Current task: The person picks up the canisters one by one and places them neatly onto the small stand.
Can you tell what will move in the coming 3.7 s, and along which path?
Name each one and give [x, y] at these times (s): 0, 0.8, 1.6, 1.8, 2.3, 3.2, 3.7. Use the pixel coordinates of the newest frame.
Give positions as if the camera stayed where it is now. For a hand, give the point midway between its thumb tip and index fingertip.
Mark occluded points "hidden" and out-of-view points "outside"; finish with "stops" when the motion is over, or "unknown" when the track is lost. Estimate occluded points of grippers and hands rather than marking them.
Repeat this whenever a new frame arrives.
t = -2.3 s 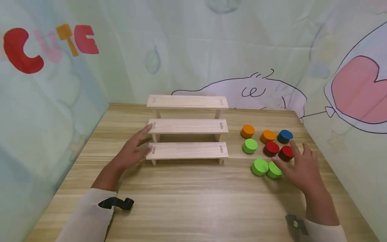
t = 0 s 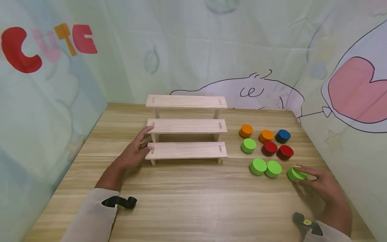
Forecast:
green round canister: [297, 174] [298, 163] [284, 142] [277, 134] [254, 119] [210, 95] [178, 89]
right hand: [286, 173] [288, 163] [274, 141] [267, 134] [244, 119] [201, 95] [170, 90]

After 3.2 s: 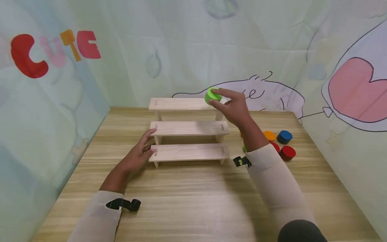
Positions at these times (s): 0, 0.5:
green round canister: [213, 96] [182, 91]
right hand: [203, 97] [173, 92]

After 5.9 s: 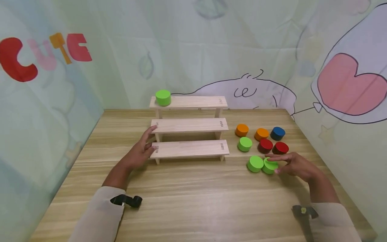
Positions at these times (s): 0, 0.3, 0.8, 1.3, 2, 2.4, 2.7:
green round canister: [270, 165] [270, 165] [271, 164] [275, 157] [258, 122] [250, 101] [244, 86]
right hand: [260, 165] [261, 166] [261, 165] [265, 157] [251, 120] [243, 99] [238, 84]

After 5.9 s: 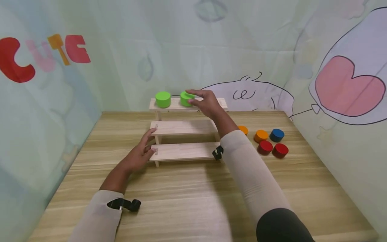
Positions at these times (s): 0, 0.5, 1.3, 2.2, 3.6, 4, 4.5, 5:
right hand: [180, 97] [194, 94] [218, 115] [245, 144] [250, 164] [249, 165] [249, 163] [250, 160]

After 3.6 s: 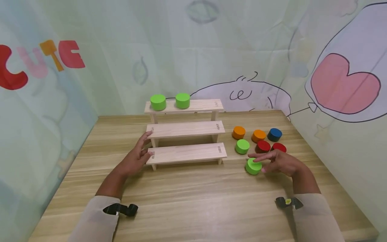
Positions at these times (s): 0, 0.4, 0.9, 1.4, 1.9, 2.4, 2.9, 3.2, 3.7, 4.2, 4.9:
green round canister: [253, 166] [254, 166] [254, 165] [254, 161] [254, 151] [252, 139] [251, 119] [242, 109] [230, 98] [216, 94] [208, 99]
right hand: [247, 165] [247, 166] [247, 164] [248, 160] [248, 150] [247, 138] [246, 118] [238, 107] [227, 96] [212, 92] [201, 97]

